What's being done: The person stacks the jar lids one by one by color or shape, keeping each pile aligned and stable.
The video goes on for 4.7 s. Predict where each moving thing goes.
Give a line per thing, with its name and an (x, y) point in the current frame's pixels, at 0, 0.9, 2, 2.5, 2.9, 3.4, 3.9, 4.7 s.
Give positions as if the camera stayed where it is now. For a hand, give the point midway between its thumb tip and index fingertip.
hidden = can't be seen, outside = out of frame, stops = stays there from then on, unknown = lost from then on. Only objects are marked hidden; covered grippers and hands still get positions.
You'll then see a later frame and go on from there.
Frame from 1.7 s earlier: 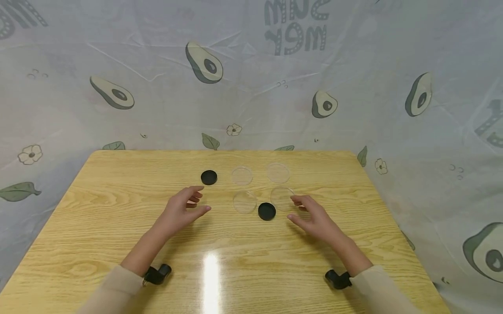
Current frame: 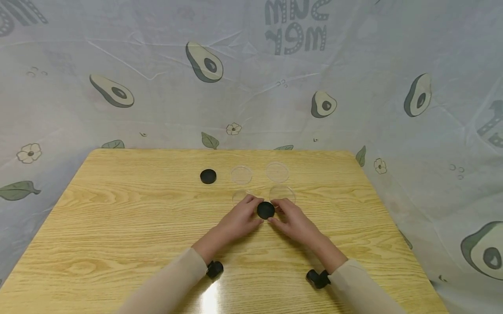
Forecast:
black jar lid: (266, 210) (267, 212) (268, 213) (265, 214) (257, 213) (243, 213) (227, 214) (208, 216)
left hand: (268, 210) (271, 212) (269, 215) (268, 215) (261, 214) (246, 213) (230, 215) (211, 216)
right hand: (274, 211) (273, 213) (273, 214) (271, 215) (264, 214) (249, 213) (233, 214) (215, 216)

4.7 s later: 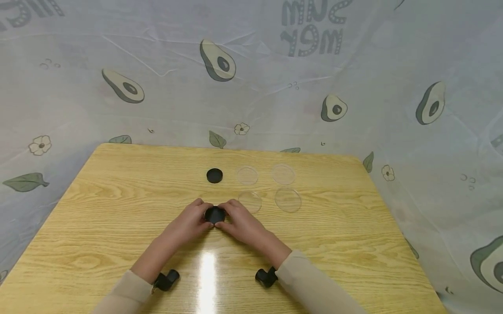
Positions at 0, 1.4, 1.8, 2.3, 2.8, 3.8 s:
left hand: (217, 216) (213, 217) (212, 211) (211, 186) (215, 177) (220, 174)

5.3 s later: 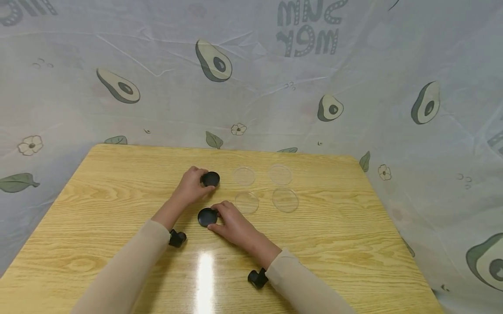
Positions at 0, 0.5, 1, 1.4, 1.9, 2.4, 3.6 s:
black jar lid: (211, 180) (205, 189) (200, 203) (203, 213) (205, 215) stops
left hand: (215, 179) (210, 189) (205, 204) (207, 214) (211, 216) stops

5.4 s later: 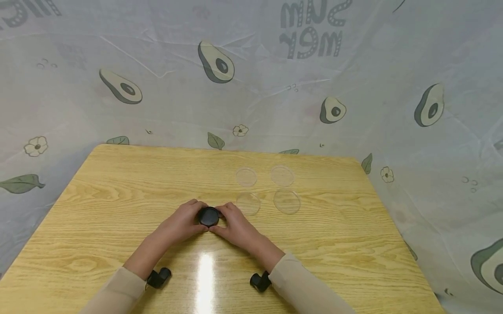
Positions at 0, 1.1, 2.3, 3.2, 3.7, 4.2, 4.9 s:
clear plastic lid: (248, 203) (248, 203) (247, 207) (250, 216) stops
right hand: (215, 219) (250, 198) (252, 206) (254, 216) stops

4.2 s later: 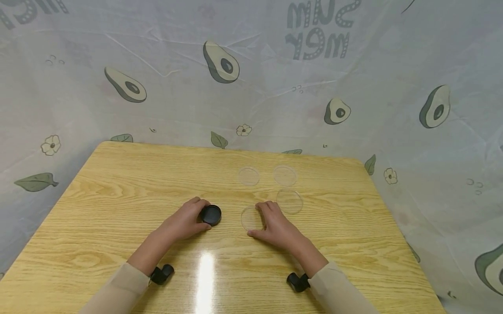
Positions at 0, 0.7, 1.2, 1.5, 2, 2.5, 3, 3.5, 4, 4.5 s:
right hand: (257, 219) (257, 218) (260, 201) (263, 190) (260, 180) (259, 177) (257, 176) (255, 175) (255, 177) (252, 180)

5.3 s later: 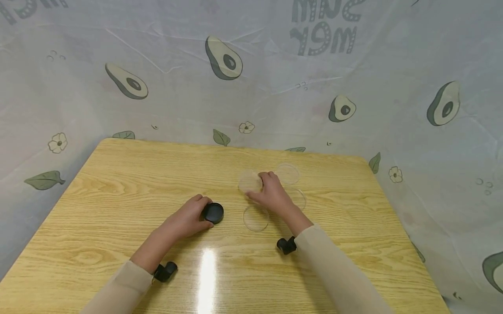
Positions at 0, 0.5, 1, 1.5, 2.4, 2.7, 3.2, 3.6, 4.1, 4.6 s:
frosted clear plastic lid: (250, 183) (249, 191) (253, 202) (256, 211) (258, 216) stops
right hand: (257, 184) (256, 193) (261, 203) (264, 211) (264, 217) stops

